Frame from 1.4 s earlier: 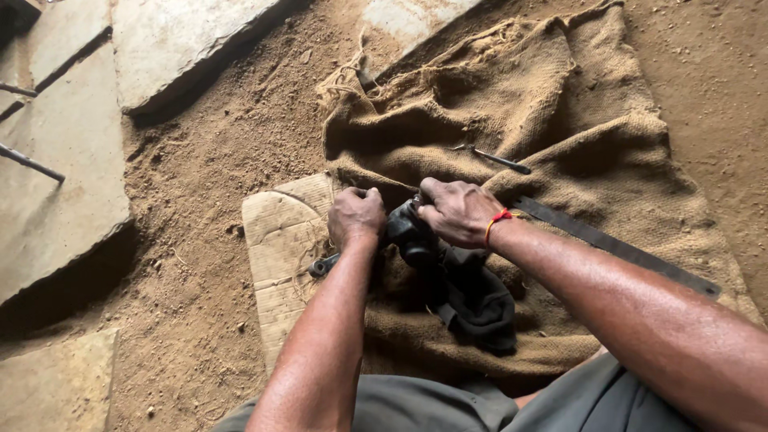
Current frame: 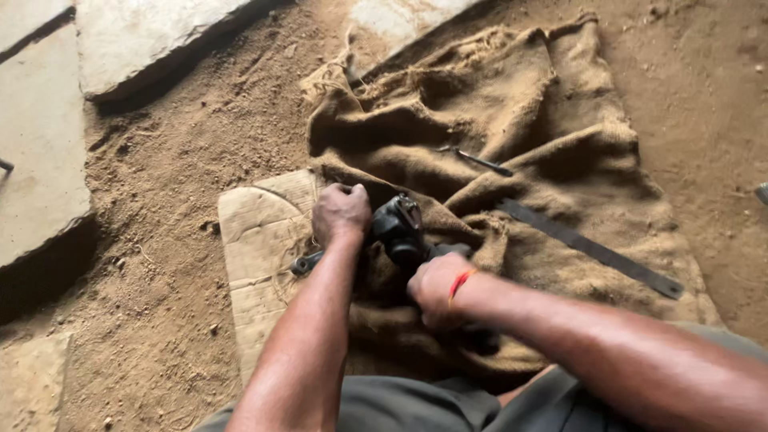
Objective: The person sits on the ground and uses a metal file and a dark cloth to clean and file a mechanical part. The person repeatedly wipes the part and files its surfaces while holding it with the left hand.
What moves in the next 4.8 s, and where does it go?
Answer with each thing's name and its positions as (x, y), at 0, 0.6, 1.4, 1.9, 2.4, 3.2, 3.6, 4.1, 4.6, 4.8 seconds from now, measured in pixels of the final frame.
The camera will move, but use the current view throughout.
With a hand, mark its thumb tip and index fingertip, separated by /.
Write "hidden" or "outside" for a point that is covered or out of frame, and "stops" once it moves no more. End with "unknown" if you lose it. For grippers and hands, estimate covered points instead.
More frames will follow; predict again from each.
dark cloth: (466, 300) (440, 259) (439, 245) (402, 224) (401, 226) (395, 220) (408, 216) (410, 210) (405, 220) (402, 223)
black metal mechanical part with lever arm: (394, 230) (395, 235) (400, 231) (385, 241) (381, 249) (381, 245) (381, 246) (384, 244) (385, 252) (385, 252)
left hand: (360, 188)/(357, 197) (362, 191)/(357, 199) (369, 198)/(365, 202) (372, 218)/(361, 201) (370, 210)/(359, 192) (366, 209)/(349, 183) (366, 214)/(353, 191) stops
right hand: (430, 312)/(430, 302) (423, 222)/(407, 197) (446, 218)/(418, 202) (403, 244)/(412, 248) (395, 284)/(386, 224) (387, 267)/(394, 210) (360, 241)/(383, 215) (367, 250)/(383, 228) (378, 279)/(395, 221) (377, 280)/(394, 222)

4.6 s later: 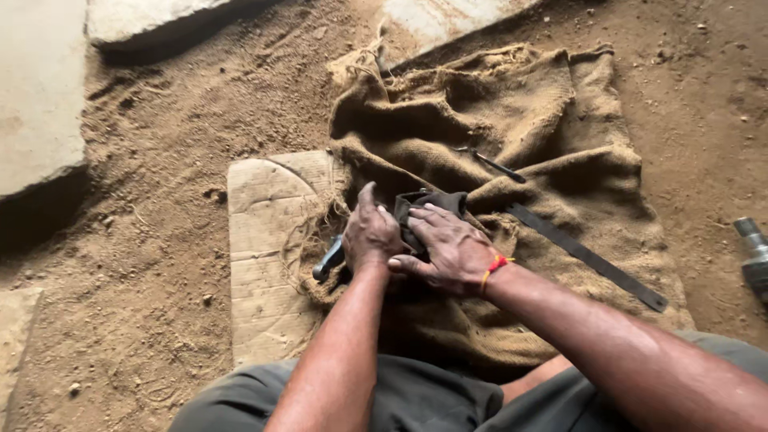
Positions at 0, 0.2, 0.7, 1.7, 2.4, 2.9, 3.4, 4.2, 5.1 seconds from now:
dark cloth: (426, 214) (423, 216) (433, 207) (419, 227) (435, 209) (418, 219) (419, 222) (437, 229) (428, 214)
left hand: (380, 209)/(368, 184) (380, 208)/(369, 183) (385, 208)/(372, 182) (364, 205)/(355, 195) (365, 206)/(355, 194) (363, 204)/(353, 196) (364, 201)/(354, 189) (362, 207)/(351, 195) (367, 201)/(360, 193)
right hand: (395, 266)/(412, 215) (393, 267)/(410, 215) (381, 242)/(398, 219) (399, 271)/(416, 222) (366, 265)/(386, 206) (398, 254)/(422, 201) (394, 281)/(406, 223) (412, 249)/(440, 210) (422, 208)/(425, 211)

